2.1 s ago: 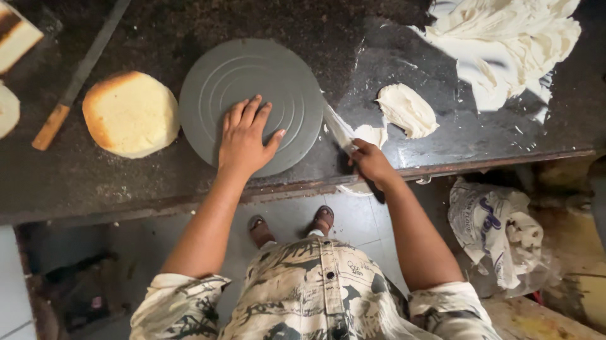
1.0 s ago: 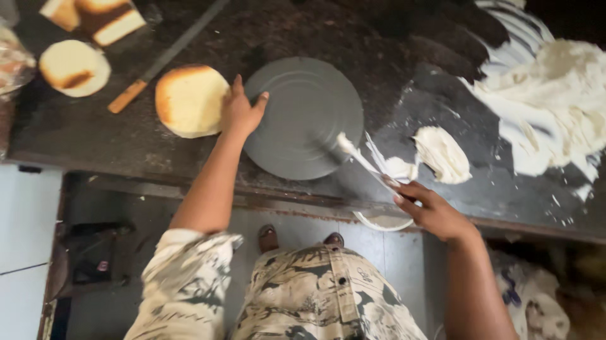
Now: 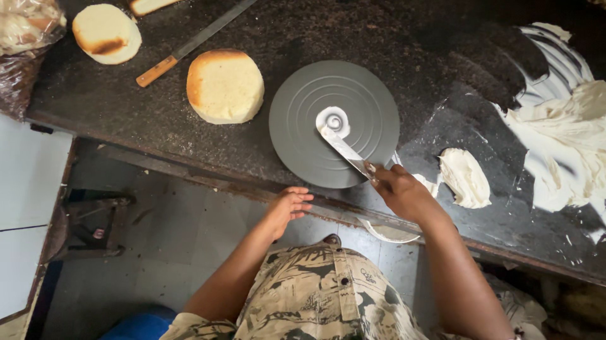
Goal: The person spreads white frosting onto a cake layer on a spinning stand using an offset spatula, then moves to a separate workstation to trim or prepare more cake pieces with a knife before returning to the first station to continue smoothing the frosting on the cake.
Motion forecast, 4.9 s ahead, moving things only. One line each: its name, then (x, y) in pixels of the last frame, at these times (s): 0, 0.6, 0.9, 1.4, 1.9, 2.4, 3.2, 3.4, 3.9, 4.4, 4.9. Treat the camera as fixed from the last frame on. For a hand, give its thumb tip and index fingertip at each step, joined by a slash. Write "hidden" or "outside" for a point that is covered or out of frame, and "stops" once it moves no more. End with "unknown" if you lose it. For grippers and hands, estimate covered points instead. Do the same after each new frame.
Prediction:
black-handled icing spatula: (367, 169) (385, 156) (381, 158) (386, 168) (389, 178) (387, 162) (376, 174) (384, 166) (373, 178) (376, 176) (380, 168)
left hand: (298, 198)/(306, 192) (256, 142)/(269, 138) (246, 124)/(254, 121) (248, 132)/(258, 130) (246, 145)/(259, 143) (248, 144)/(262, 143) (249, 149)/(263, 148) (250, 150)/(264, 148) (250, 152)/(265, 151) (248, 156)/(263, 155) (252, 145)/(262, 143)
right hand: (376, 184)/(372, 170) (388, 171)/(386, 153) (385, 171)/(382, 151) (390, 182)/(389, 164) (392, 191)/(391, 173) (390, 175)/(393, 160) (385, 185)/(382, 176) (389, 184)/(387, 174) (386, 188)/(384, 178) (385, 187)/(384, 177) (386, 182)/(387, 170)

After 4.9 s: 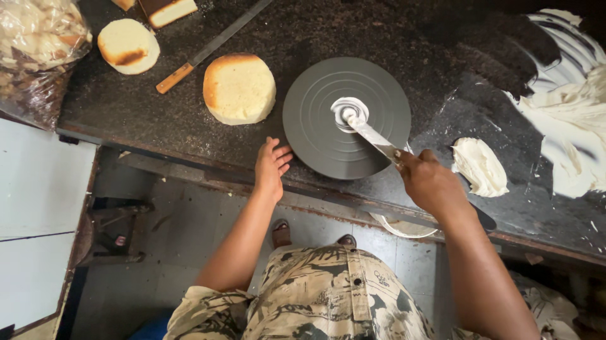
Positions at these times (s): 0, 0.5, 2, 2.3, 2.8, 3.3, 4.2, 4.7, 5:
black-handled icing spatula: (395, 155) (395, 158) (405, 172) (406, 173) (410, 177) (450, 183) (381, 160) stops
left hand: (269, 140)/(277, 139) (281, 125)/(289, 127) (311, 180)/(313, 172) (310, 182)/(313, 172) (294, 160)/(298, 150) (287, 141)/(287, 138) (347, 194)/(336, 189) (299, 153)/(300, 152) (309, 156)/(305, 162)
right hand: (401, 167)/(401, 156) (399, 169)/(399, 157) (411, 184)/(411, 170) (412, 186)/(412, 172) (419, 192)/(418, 180) (453, 199)/(460, 189) (388, 171)/(387, 159) stops

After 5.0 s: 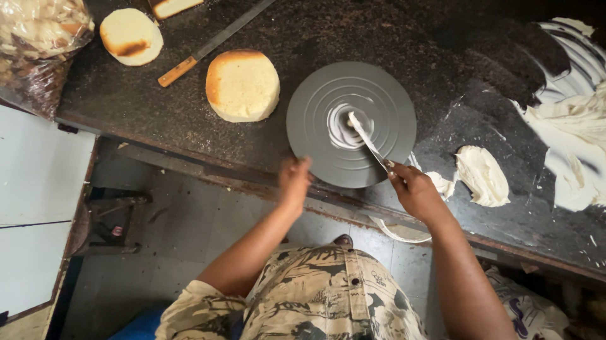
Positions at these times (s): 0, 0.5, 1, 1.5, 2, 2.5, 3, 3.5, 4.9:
black-handled icing spatula: (385, 165) (385, 164) (387, 164) (383, 160) (383, 166) (372, 174) (416, 193) (393, 167) (434, 125)
large round sponge cake: (242, 86) (242, 86) (242, 86) (242, 86) (242, 86) (242, 86) (242, 86) (240, 90) (342, 113)
left hand: (310, 157)/(305, 163) (334, 190)/(336, 192) (333, 188)/(317, 176) (307, 157)/(289, 146) (325, 189)/(317, 181) (311, 168)/(302, 154) (313, 167)/(306, 164) (211, 93)/(216, 94) (307, 103)/(320, 102)
right hand: (391, 175)/(390, 164) (390, 173)/(389, 162) (392, 177)/(391, 165) (390, 175)/(389, 161) (389, 179)/(390, 163) (387, 188)/(383, 172) (433, 202)/(411, 200) (408, 175)/(389, 170) (443, 136)/(428, 132)

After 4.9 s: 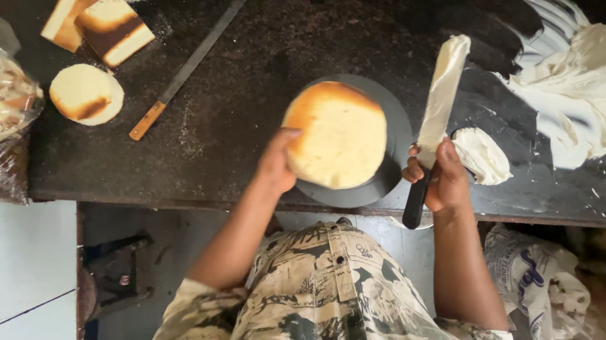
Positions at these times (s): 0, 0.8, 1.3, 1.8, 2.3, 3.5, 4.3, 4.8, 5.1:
round gray cake turntable: (347, 142) (347, 142) (348, 142) (346, 141) (346, 143) (351, 143) (342, 141) (308, 128) (297, 116)
black-handled icing spatula: (434, 132) (443, 141) (440, 145) (454, 159) (465, 168) (435, 185) (420, 228) (419, 209) (422, 223)
large round sponge cake: (334, 134) (350, 137) (349, 136) (349, 136) (347, 138) (301, 110) stops
left hand: (296, 132)/(307, 125) (323, 128)/(305, 117) (303, 126)/(293, 109) (313, 122)/(284, 98) (328, 104)/(311, 79) (286, 127)/(289, 108) (286, 129)/(286, 135) (250, 116)/(256, 122) (239, 110)/(245, 115)
right hand: (445, 144)/(428, 140) (455, 153)/(440, 145) (452, 151)/(440, 149) (465, 165)/(451, 160) (474, 177)/(460, 169) (432, 186)/(435, 173) (418, 225)/(413, 228) (418, 214)/(424, 210) (426, 243)/(425, 221)

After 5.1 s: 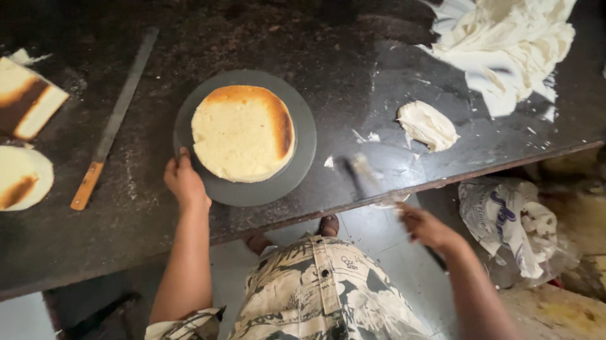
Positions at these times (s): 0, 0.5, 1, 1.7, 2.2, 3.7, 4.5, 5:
black-handled icing spatula: (393, 204) (407, 196) (368, 219) (412, 194) (393, 197) (288, 135) (146, 120) (172, 160)
left hand: (182, 149)/(190, 152) (182, 149)/(190, 154) (182, 145)/(188, 153) (181, 148)/(187, 151) (178, 153)/(170, 146) (226, 183)/(160, 171) (225, 186)/(166, 176) (225, 181)/(169, 157)
right hand: (402, 222)/(395, 200) (407, 211)/(400, 188) (374, 226)/(366, 205) (407, 205)/(410, 203) (403, 202)/(399, 210) (318, 156)/(312, 144) (178, 121)/(175, 112) (190, 154)/(189, 147)

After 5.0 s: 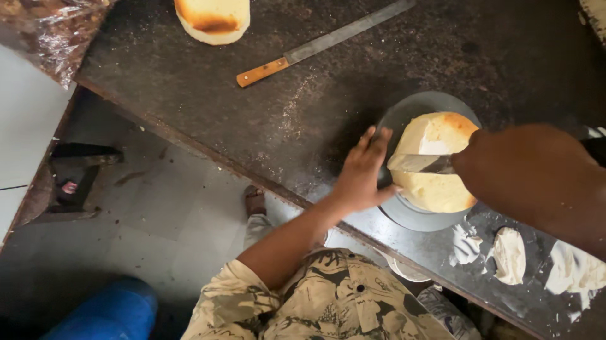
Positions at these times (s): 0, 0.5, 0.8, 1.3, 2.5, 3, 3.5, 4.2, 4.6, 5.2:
round gray cake turntable: (428, 161) (425, 163) (418, 159) (406, 150) (415, 154) (424, 159) (430, 161) (428, 164) (423, 161) (423, 160)
black-handled icing spatula: (447, 164) (502, 202) (473, 200) (512, 285) (447, 208) (505, 203) (468, 80) (448, 155) (452, 155) (483, 158)
left hand: (397, 187)/(383, 131) (379, 150)/(395, 98) (373, 152)/(369, 115) (369, 140)/(367, 121) (368, 152)/(360, 131) (371, 157)/(363, 135) (376, 159)/(364, 136) (351, 133)/(370, 136) (371, 151)/(374, 148) (377, 154)/(381, 152)
right hand: (494, 186)/(486, 175) (552, 230)/(529, 220) (480, 228)/(476, 209) (503, 297)/(505, 296) (455, 234)/(456, 223) (524, 231)/(528, 216) (515, 100)/(512, 91) (492, 178)/(479, 169) (497, 174)/(479, 165) (481, 180)/(481, 177)

